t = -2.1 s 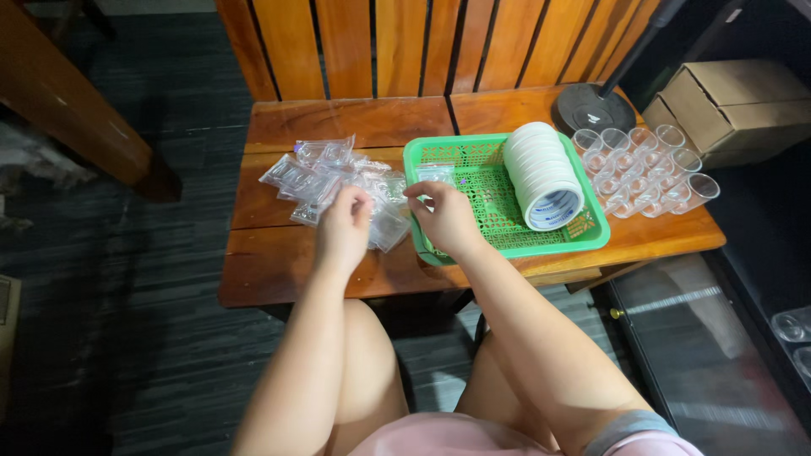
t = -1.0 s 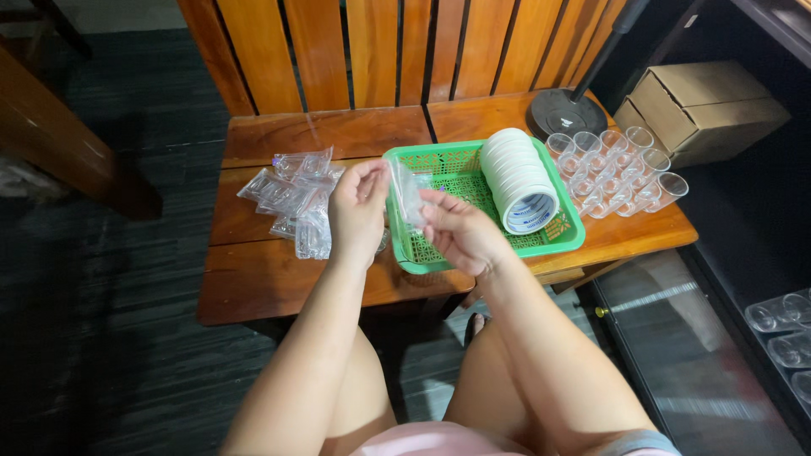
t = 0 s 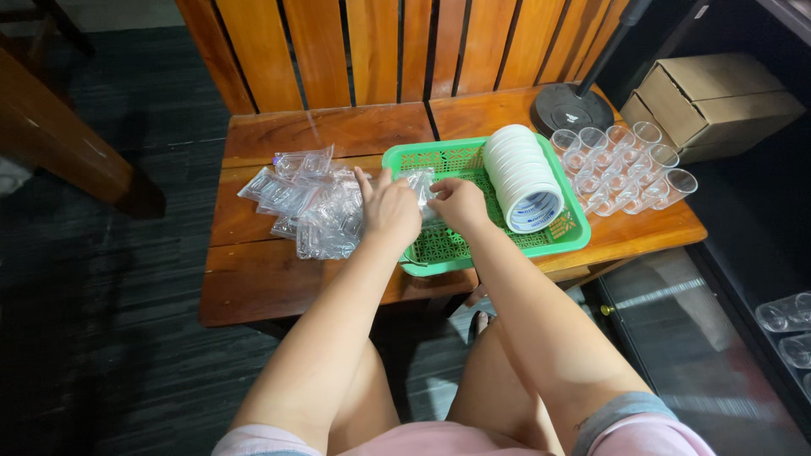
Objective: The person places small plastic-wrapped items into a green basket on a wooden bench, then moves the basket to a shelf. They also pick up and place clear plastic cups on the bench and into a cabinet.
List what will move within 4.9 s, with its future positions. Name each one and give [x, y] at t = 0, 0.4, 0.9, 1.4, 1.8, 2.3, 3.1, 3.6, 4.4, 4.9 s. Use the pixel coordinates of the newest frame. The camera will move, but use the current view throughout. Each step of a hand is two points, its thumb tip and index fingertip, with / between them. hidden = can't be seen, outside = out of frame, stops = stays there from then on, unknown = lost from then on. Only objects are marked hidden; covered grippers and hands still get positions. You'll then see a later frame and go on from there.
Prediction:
small clear plastic packet: hidden hidden hidden [338, 232] [338, 232] [333, 235] [417, 192] [419, 195] [420, 196] [410, 197]
left hand: [416, 211]/[411, 205] [414, 207]/[410, 192] [327, 222]/[323, 214] [324, 230]/[321, 224] [326, 232]/[325, 226] [320, 217]/[329, 211] [404, 198]/[400, 185] [411, 190]/[414, 188] [421, 208]/[417, 207] [339, 199]/[337, 191]
right hand: [429, 205]/[430, 191] [429, 198]/[433, 186] [361, 255]/[357, 246] [358, 259]/[358, 220] [362, 249]/[350, 214] [361, 272]/[352, 219] [420, 194]/[434, 182] [432, 199]/[437, 182] [431, 194]/[437, 184] [397, 203]/[397, 192]

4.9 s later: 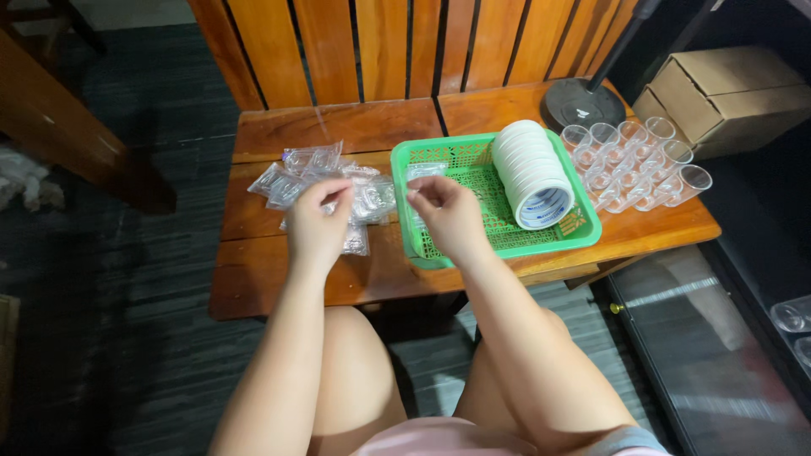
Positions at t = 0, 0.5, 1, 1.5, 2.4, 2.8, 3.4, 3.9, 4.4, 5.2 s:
small clear plastic packet: hidden [357, 206] [357, 206] [364, 204] [381, 178] [428, 168] [431, 189] stops
left hand: [352, 193]/[350, 184] [328, 222]/[325, 215] [368, 189]/[371, 174] [356, 189]/[367, 182] [372, 194]/[363, 177] [420, 189]/[412, 170] [424, 191]/[424, 194] [425, 196]/[422, 196] [348, 195]/[346, 189] [327, 238]/[325, 237]
right hand: [409, 197]/[409, 186] [353, 273]/[358, 246] [350, 237]/[379, 207] [351, 236]/[372, 210] [401, 196]/[405, 187] [443, 186]/[450, 174] [447, 196]/[445, 181] [446, 198]/[440, 182] [443, 181]/[443, 167] [363, 267]/[363, 243]

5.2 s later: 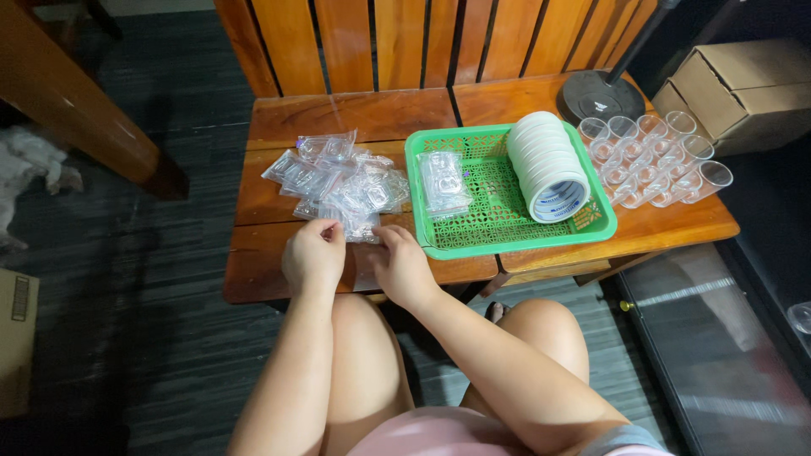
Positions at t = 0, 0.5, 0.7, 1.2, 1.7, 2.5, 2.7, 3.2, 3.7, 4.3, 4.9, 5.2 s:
small clear plastic packet: [356, 220] [356, 220] [356, 220] [364, 224] [395, 200] [447, 166] [446, 167] [445, 176] stops
left hand: [338, 227]/[337, 225] [354, 228]/[346, 232] [352, 226]/[345, 232] [363, 219]/[355, 224] [391, 211]/[366, 203] [444, 170]/[419, 147] [439, 173]/[434, 156] [444, 186]/[443, 174] [445, 187]/[444, 176] [369, 187]/[365, 179] [335, 212]/[330, 203] [337, 205]/[325, 194]
right hand: [373, 256]/[374, 232] [370, 261]/[372, 229] [371, 252]/[374, 223] [373, 241]/[371, 231] [421, 209]/[425, 206] [460, 177]/[467, 172] [458, 174]/[466, 168] [453, 181]/[465, 170] [454, 182]/[460, 173] [427, 186]/[429, 172] [368, 251]/[370, 231] [359, 241]/[374, 217]

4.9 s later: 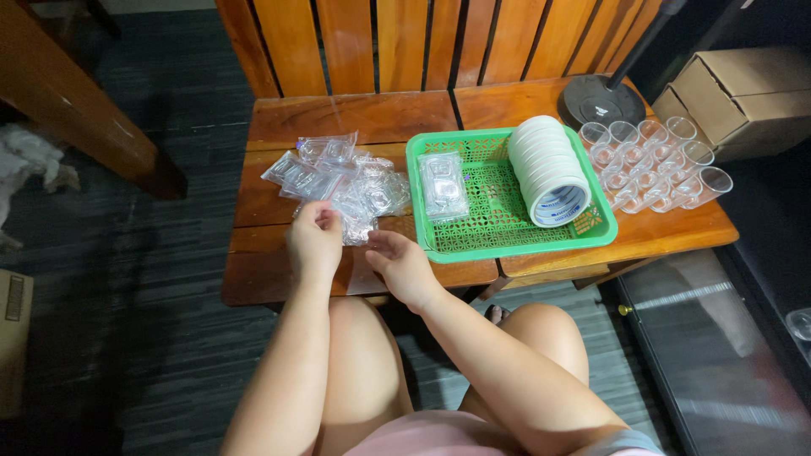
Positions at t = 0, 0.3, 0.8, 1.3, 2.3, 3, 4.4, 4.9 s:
small clear plastic packet: [347, 203] [343, 196] [352, 212] [354, 229] [381, 228] [491, 169] [487, 186] [487, 186]
left hand: [336, 214]/[331, 206] [339, 207]/[326, 196] [342, 222]/[332, 205] [329, 249]/[329, 226] [367, 239]/[355, 215] [484, 200]/[486, 198] [380, 199]/[377, 190] [384, 219]/[378, 218]
right hand: [369, 253]/[371, 234] [360, 244]/[375, 220] [368, 243]/[383, 221] [362, 248]/[373, 241] [392, 245]/[398, 216] [503, 182]/[500, 173] [421, 220]/[416, 208] [378, 274]/[394, 229]

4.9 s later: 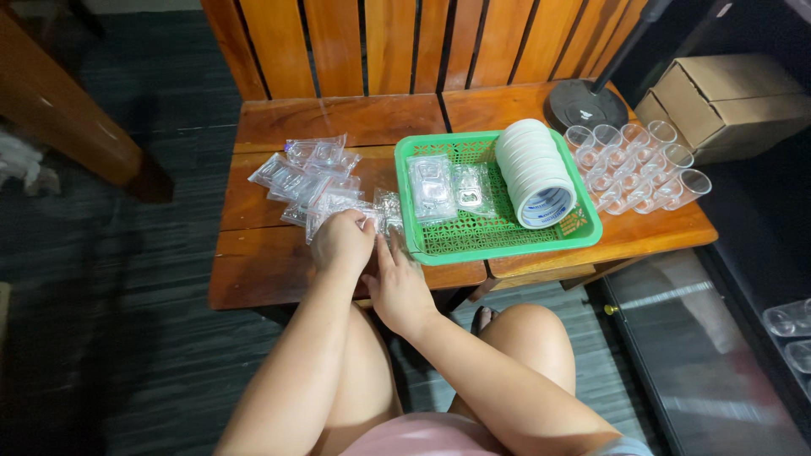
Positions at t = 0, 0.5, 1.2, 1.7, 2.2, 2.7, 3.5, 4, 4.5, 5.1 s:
small clear plastic packet: [387, 213] [387, 213] [373, 217] [402, 216] [469, 166] [474, 176] [470, 181] stops
left hand: [370, 222]/[364, 221] [380, 214]/[369, 204] [371, 207]/[361, 201] [396, 230]/[402, 223] [455, 209]/[463, 200] [475, 210]/[473, 212] [443, 219]/[443, 205] [322, 211]/[318, 203] [325, 225]/[315, 218] [332, 220]/[327, 219]
right hand: [363, 278]/[380, 232] [366, 282]/[385, 237] [365, 282]/[380, 237] [440, 211]/[415, 217] [480, 194]/[482, 183] [483, 193]/[490, 169] [486, 197]/[477, 175] [386, 242]/[375, 234] [364, 265]/[376, 225] [368, 268]/[378, 233]

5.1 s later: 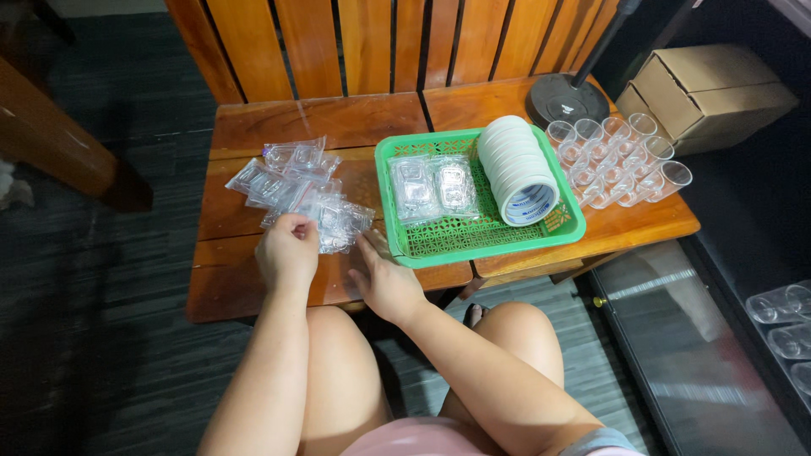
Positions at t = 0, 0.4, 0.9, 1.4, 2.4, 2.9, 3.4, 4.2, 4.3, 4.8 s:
small clear plastic packet: [338, 224] [337, 222] [326, 222] [358, 192] [453, 178] [455, 173] [454, 184] stops
left hand: [313, 226]/[308, 225] [327, 225]/[316, 224] [316, 219]/[293, 205] [365, 209]/[340, 195] [455, 213]/[451, 200] [453, 205]/[450, 204] [358, 198]/[352, 188] [313, 244]/[308, 240] [313, 244]/[310, 240] [319, 245]/[317, 237]
right hand: [351, 274]/[360, 238] [352, 274]/[360, 236] [340, 274]/[341, 253] [370, 220]/[378, 209] [469, 186]/[461, 171] [468, 195]/[459, 179] [421, 191]/[416, 174] [339, 266]/[337, 238] [338, 265]/[335, 239] [335, 266]/[334, 244]

